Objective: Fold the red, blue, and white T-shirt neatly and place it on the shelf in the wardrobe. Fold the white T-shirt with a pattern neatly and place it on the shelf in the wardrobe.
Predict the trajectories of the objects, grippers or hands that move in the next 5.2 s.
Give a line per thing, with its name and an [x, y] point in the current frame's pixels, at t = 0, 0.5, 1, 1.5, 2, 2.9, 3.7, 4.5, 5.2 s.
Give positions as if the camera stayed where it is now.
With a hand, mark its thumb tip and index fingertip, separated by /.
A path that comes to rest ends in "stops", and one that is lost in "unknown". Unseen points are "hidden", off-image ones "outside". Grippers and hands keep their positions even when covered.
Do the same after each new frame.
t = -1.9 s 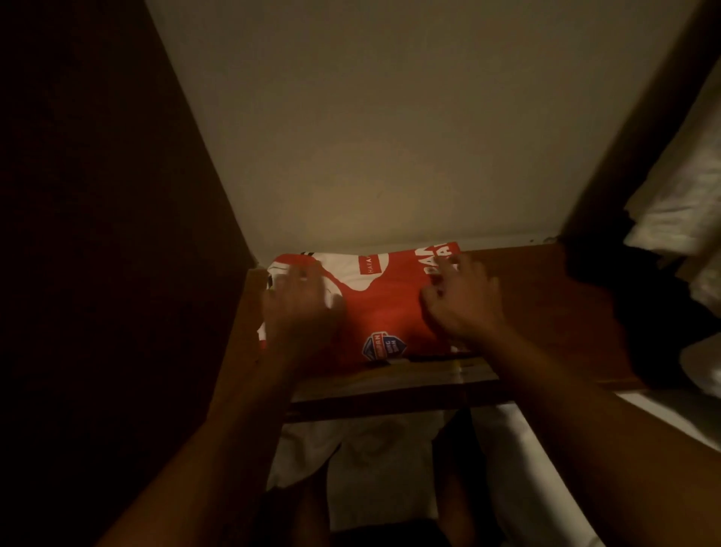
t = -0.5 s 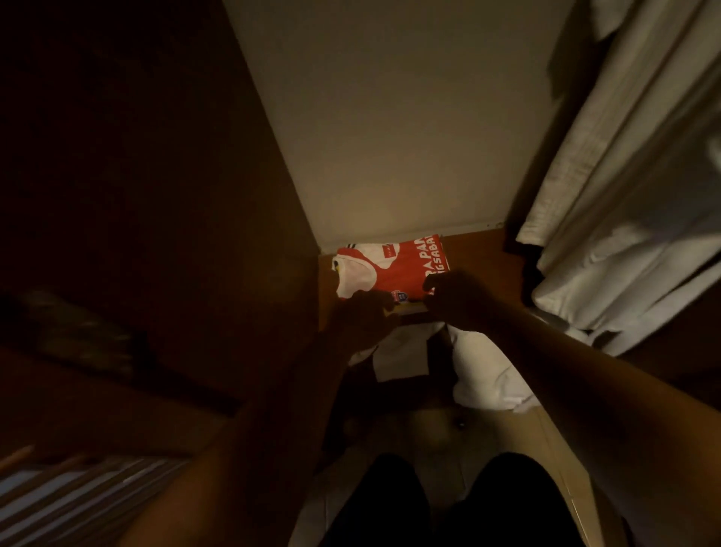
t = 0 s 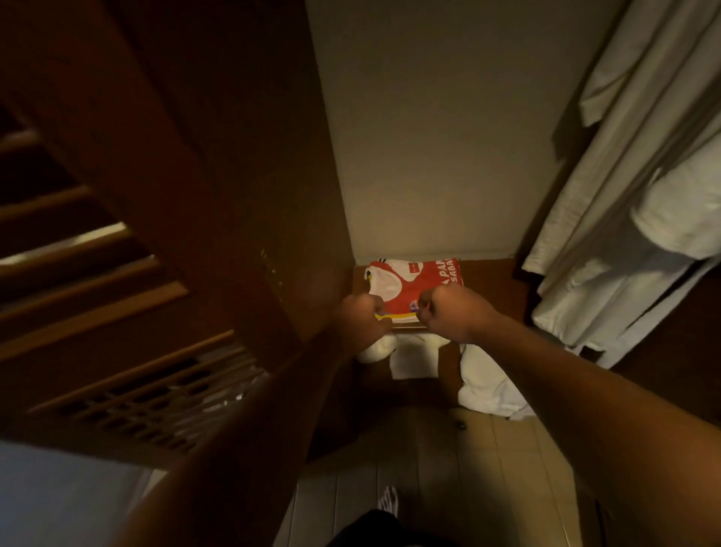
left hand: [387, 322]/[381, 321] [298, 417]/[296, 422] [118, 497]/[118, 492] outside outside outside outside outside unknown
right hand: [424, 310]/[422, 312] [333, 401]/[334, 403] [128, 486]/[133, 482] outside outside outside outside outside outside

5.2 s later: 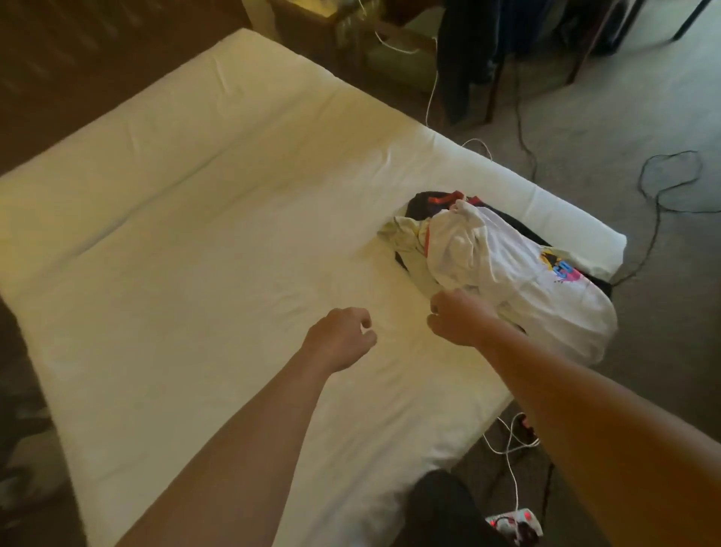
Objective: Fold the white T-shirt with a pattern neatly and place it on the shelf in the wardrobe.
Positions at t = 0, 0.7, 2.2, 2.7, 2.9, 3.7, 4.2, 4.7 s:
white T-shirt with a colorful print: [513, 273] [510, 265] outside hidden hidden outside outside outside
left hand: [374, 331]/[369, 326] [420, 266]/[415, 268] outside unknown
right hand: [434, 314]/[442, 317] [477, 256]/[494, 254] outside unknown

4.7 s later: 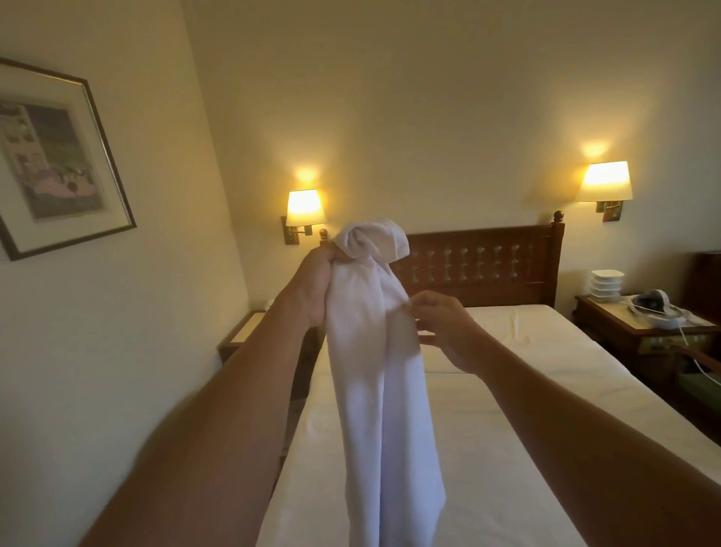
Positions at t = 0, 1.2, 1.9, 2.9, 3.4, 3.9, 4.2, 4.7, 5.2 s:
white T-shirt with a colorful print: [381, 389] [433, 422] [445, 433] outside outside outside outside outside outside
left hand: [359, 253]/[369, 257] [398, 333]/[395, 319] [437, 305]/[439, 313] outside outside outside outside [341, 490]/[327, 499] [357, 508]/[352, 510]
right hand: [405, 312]/[403, 316] [402, 305]/[396, 305] [512, 351]/[512, 358] outside outside outside outside [541, 514]/[536, 514] [507, 526]/[505, 526]

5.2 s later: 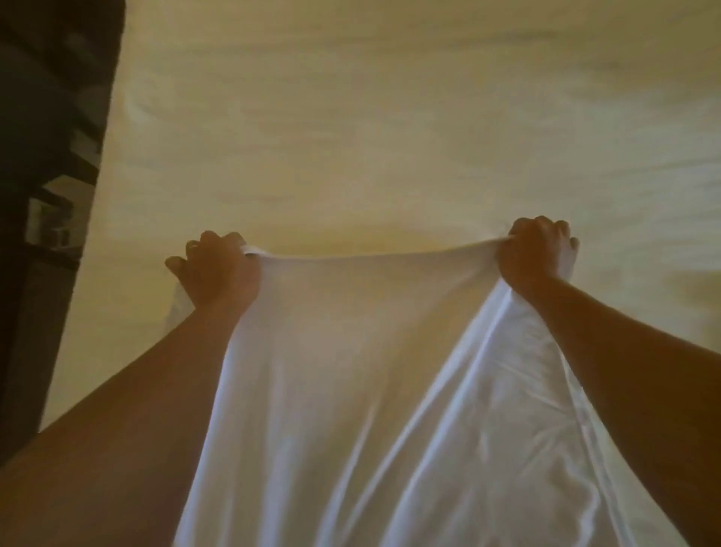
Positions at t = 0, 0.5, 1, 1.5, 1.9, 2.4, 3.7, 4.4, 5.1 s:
white T-shirt with a colorful print: [383, 406] [387, 363] [390, 362] [365, 420] [365, 438] [359, 452] [313, 481] [235, 453] [306, 395]
left hand: [238, 250]/[233, 250] [286, 238]/[282, 226] [314, 241]/[310, 218] outside/[481, 532] outside outside outside [64, 478]/[55, 521] [190, 262]/[186, 275]
right hand: [522, 244]/[516, 243] [518, 220]/[515, 219] [560, 213]/[572, 202] [616, 498]/[617, 490] outside outside [208, 531]/[218, 537] [93, 372]/[99, 368] [237, 244]/[236, 216]

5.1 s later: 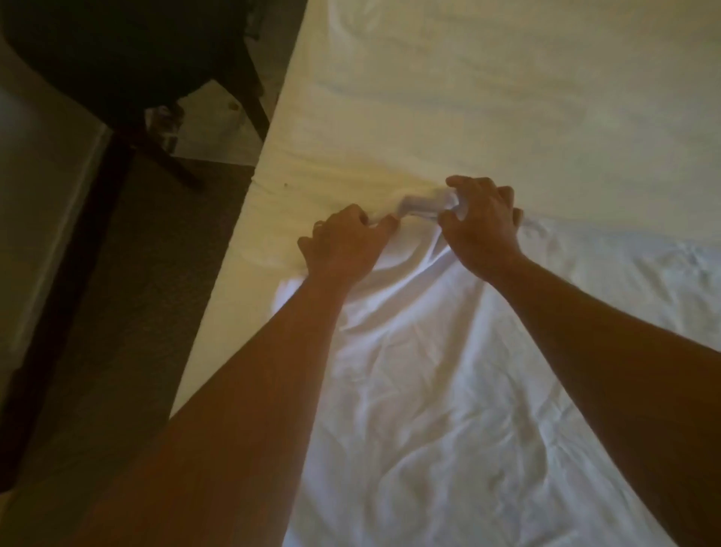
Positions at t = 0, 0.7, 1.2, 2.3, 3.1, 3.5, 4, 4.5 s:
white T-shirt with a colorful print: [496, 400] [487, 353] [486, 352] [454, 351] [507, 427] [528, 445] [548, 459] [558, 454]
left hand: [394, 217]/[369, 229] [416, 149]/[380, 172] [395, 110]/[389, 93] [318, 221]/[309, 200] [444, 504]/[414, 442] outside outside outside
right hand: [446, 211]/[447, 180] [468, 157]/[479, 155] [483, 151]/[499, 137] [391, 154]/[384, 132] outside/[578, 525] outside outside outside

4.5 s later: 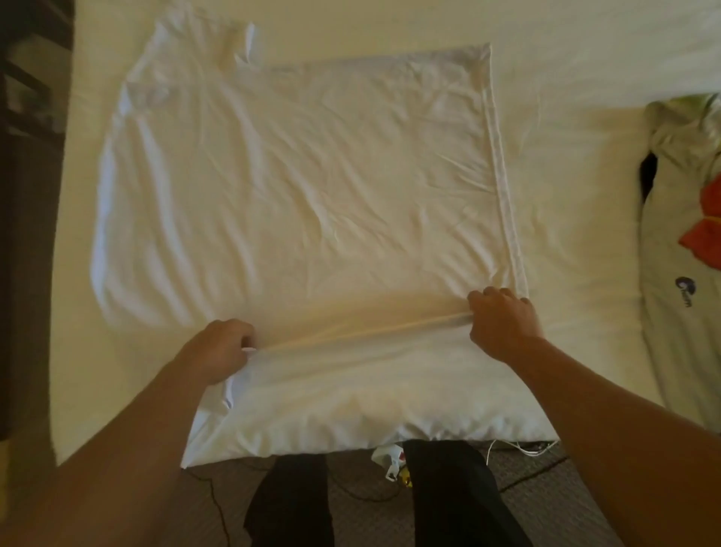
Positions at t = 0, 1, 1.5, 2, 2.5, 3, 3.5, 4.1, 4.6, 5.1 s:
white T-shirt with a colorful print: [304, 209] [305, 159] [314, 157] [308, 163] [284, 163] [265, 156] [262, 164] [205, 164] [207, 163] [229, 163]
left hand: [235, 351]/[247, 355] [233, 179]/[246, 184] [324, 220]/[309, 200] [317, 229]/[300, 199] [219, 257]/[222, 254] [125, 116]/[114, 100] [132, 225]/[122, 214] [110, 259]/[105, 259] [116, 259]/[104, 239] [154, 246]/[118, 220]
right hand: [480, 315]/[473, 305] [472, 165]/[467, 168] [418, 208]/[418, 181] [437, 216]/[450, 185] [288, 239]/[287, 224] [252, 185]/[260, 189] [242, 142]/[243, 126] [145, 144]/[145, 145] [155, 160]/[152, 140] [179, 150]/[158, 130]

